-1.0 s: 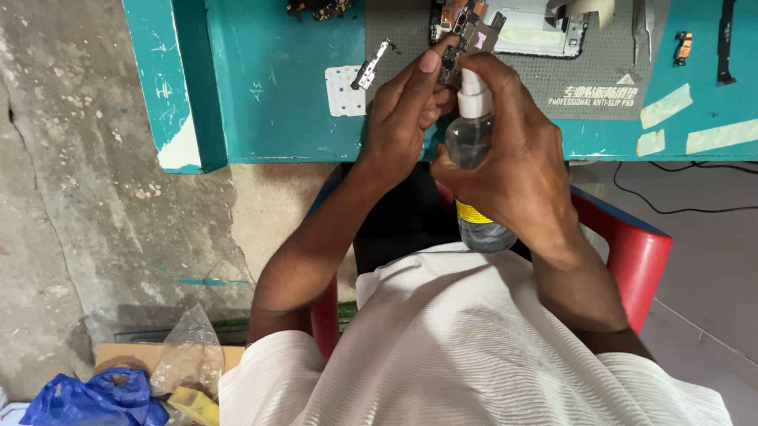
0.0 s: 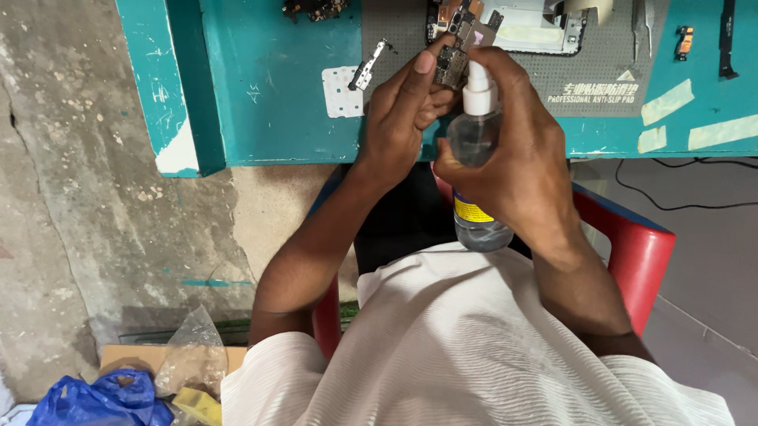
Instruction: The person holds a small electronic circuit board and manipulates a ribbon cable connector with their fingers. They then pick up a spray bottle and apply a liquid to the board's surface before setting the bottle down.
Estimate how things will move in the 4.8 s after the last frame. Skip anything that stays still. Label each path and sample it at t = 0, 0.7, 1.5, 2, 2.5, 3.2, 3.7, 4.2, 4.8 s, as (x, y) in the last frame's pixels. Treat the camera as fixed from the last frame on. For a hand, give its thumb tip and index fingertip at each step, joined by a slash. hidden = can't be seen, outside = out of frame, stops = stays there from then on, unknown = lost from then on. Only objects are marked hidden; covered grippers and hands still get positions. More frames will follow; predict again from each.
small phone circuit board: (465, 47) (463, 53) (464, 51) (461, 52) (456, 58) (463, 62) (476, 64) (479, 76) (483, 76)
clear spray bottle with yellow and blue label: (480, 163) (490, 166) (488, 166) (487, 166) (703, 147) (569, 233) (559, 169) (547, 154) (534, 153)
left hand: (419, 62)/(451, 37) (416, 65)/(443, 39) (417, 63)/(444, 40) (415, 63)/(442, 38) (412, 65)/(444, 39) (421, 63)/(454, 44) (427, 63)/(461, 50) (431, 72)/(461, 56) (439, 77)/(465, 61)
right hand: (440, 147)/(480, 54) (454, 151)/(495, 69) (445, 154)/(481, 72) (450, 155)/(488, 71) (619, 143)/outside (605, 248)/(615, 121) (514, 158)/(618, 84) (508, 136)/(568, 60) (499, 128)/(550, 61)

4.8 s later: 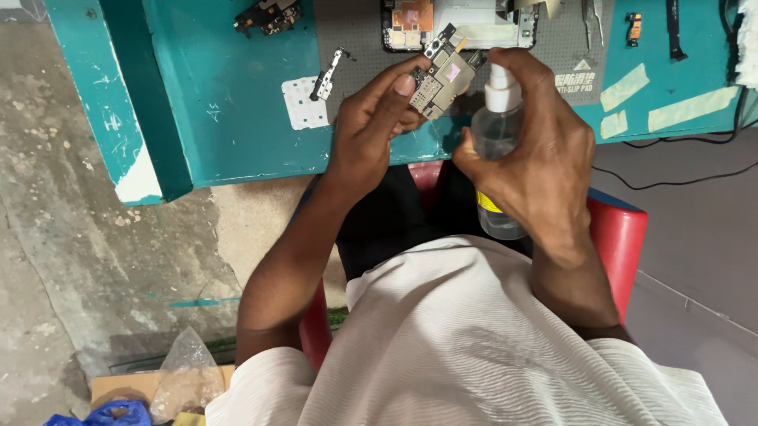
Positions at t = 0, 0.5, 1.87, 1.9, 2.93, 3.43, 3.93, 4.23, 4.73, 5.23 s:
small phone circuit board: (445, 78) (444, 79) (431, 70) (430, 70) (425, 66) (429, 67) (425, 69) (430, 73) (436, 80) (437, 85)
black and green toothbrush: hidden hidden hidden hidden hidden hidden hidden (560, 94) (546, 59) (574, 48)
left hand: (401, 84)/(428, 64) (403, 86)/(426, 66) (394, 71)/(415, 55) (395, 69)/(415, 54) (387, 71)/(414, 47) (389, 72)/(414, 49) (388, 71)/(415, 46) (393, 73)/(422, 55) (403, 81)/(425, 61) (407, 84)/(429, 69)
right hand: (466, 129)/(505, 61) (460, 125)/(497, 58) outside outside unknown

